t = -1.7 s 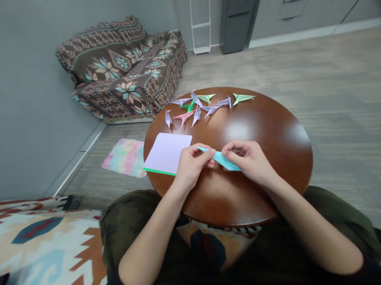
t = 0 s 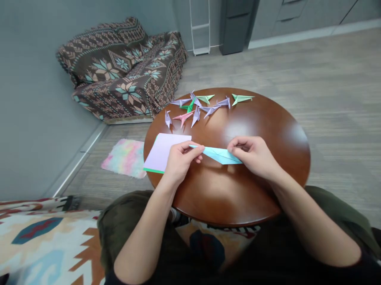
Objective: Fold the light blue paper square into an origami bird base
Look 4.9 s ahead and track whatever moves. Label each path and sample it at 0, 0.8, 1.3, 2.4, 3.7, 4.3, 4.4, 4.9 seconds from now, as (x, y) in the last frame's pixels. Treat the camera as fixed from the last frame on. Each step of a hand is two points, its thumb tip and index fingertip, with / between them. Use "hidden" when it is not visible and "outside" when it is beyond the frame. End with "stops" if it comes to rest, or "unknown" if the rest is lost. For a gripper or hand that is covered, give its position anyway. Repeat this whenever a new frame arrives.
light blue folded origami paper: (220, 155) (227, 142) (224, 150) (219, 154) (217, 147) (217, 148) (218, 147) (222, 147)
left hand: (206, 147)/(202, 150) (234, 171)/(225, 171) (220, 152)/(218, 157) (225, 154)/(218, 159) (223, 152)/(217, 155) (220, 149)/(218, 149) (223, 151)/(219, 149) (216, 150)/(213, 142)
right hand: (232, 149)/(231, 152) (231, 139)/(237, 137) (227, 143)/(234, 138) (214, 163)/(223, 159) (216, 155)/(220, 153) (219, 151)/(224, 150) (218, 153)/(226, 149) (227, 144)/(236, 133)

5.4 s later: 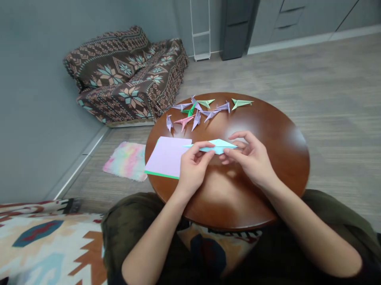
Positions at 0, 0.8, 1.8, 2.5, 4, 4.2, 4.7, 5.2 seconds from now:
light blue folded origami paper: (217, 146) (215, 151) (213, 151) (213, 148) stops
left hand: (216, 151)/(214, 148) (220, 159)/(215, 155) (220, 156)/(216, 158) (214, 154)/(217, 144) (215, 157)/(220, 152) (217, 159)/(221, 156) (216, 156)/(218, 152) (213, 154)/(213, 155)
right hand: (224, 149)/(232, 140) (219, 162)/(221, 155) (218, 163)/(228, 163) (218, 158)/(225, 154) (222, 157)/(222, 161) (222, 158)/(223, 161) (218, 162)/(219, 159) (220, 160)/(222, 158)

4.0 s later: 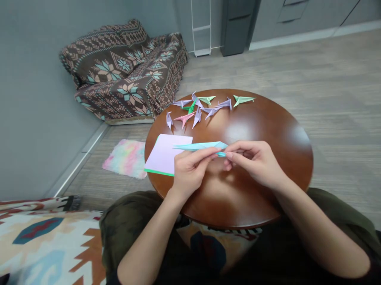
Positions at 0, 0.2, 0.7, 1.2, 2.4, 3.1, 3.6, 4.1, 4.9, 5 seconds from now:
light blue folded origami paper: (210, 146) (210, 147) (210, 145) (212, 145) (216, 142) (216, 153) (217, 157) stops
left hand: (216, 155)/(222, 150) (219, 157)/(222, 154) (218, 154)/(220, 150) (214, 152)/(215, 153) (207, 149)/(201, 146) (222, 161)/(222, 163) (228, 166)/(225, 167) (232, 160)/(224, 157) (227, 165)/(218, 151) (227, 165)/(218, 153)
right hand: (224, 155)/(224, 159) (223, 156)/(224, 160) (219, 160)/(221, 157) (222, 158)/(224, 156) (225, 150)/(228, 153) (224, 160)/(224, 162) (225, 154)/(231, 160) (223, 154)/(228, 156) (229, 149)/(232, 151) (225, 155)/(231, 155)

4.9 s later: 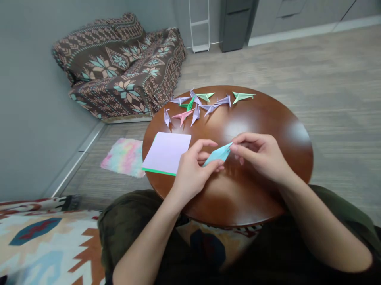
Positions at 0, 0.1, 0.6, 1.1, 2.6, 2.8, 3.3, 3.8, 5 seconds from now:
light blue folded origami paper: (217, 155) (218, 156) (212, 139) (214, 147) (214, 151) (215, 151) (214, 151) (214, 150) (198, 141)
left hand: (226, 163)/(218, 149) (226, 163)/(218, 151) (195, 136)/(178, 126) (216, 149)/(216, 146) (222, 159)/(217, 159) (222, 159)/(217, 160) (222, 158)/(215, 147) (215, 153)/(213, 148) (204, 146)/(189, 143)
right hand: (229, 147)/(232, 149) (225, 153)/(231, 154) (231, 142)/(232, 147) (226, 151)/(231, 142) (220, 162)/(227, 161) (220, 163)/(228, 162) (221, 162)/(226, 157) (224, 158)/(225, 158) (230, 156)/(231, 159)

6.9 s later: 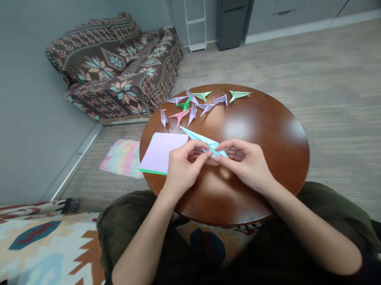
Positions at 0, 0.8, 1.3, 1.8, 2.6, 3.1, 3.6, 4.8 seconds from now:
light blue folded origami paper: (207, 145) (207, 145) (205, 142) (200, 140) (206, 141) (198, 139) (213, 136) (213, 177)
left hand: (214, 155)/(210, 153) (217, 152)/(203, 152) (217, 149)/(210, 147) (213, 148)/(208, 145) (220, 156)/(214, 157) (214, 148)/(215, 147) (221, 157)/(218, 137) (228, 158)/(232, 170)
right hand: (212, 161)/(217, 153) (215, 156)/(224, 154) (216, 153)/(219, 153) (215, 158)/(216, 162) (215, 165)/(218, 172) (216, 158)/(220, 162) (230, 140)/(234, 143) (223, 159)/(227, 163)

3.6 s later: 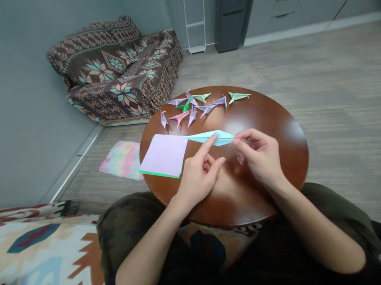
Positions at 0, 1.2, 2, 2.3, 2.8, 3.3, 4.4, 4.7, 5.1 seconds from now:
light blue folded origami paper: (213, 138) (213, 179) (212, 181) (214, 182) (213, 182) (214, 183) (215, 181) (213, 169) (216, 161)
left hand: (221, 158)/(217, 139) (228, 160)/(232, 172) (227, 160)/(233, 171) (229, 161)/(233, 174) (226, 160)/(233, 170) (227, 160)/(233, 174) (231, 159)/(235, 173) (221, 152)/(223, 150) (217, 148)/(216, 141)
right hand: (230, 142)/(234, 145) (223, 161)/(226, 164) (222, 162)/(226, 165) (221, 161)/(227, 164) (222, 160)/(225, 163) (223, 161)/(225, 164) (222, 160)/(228, 163) (225, 147)/(230, 152) (214, 159)/(222, 164)

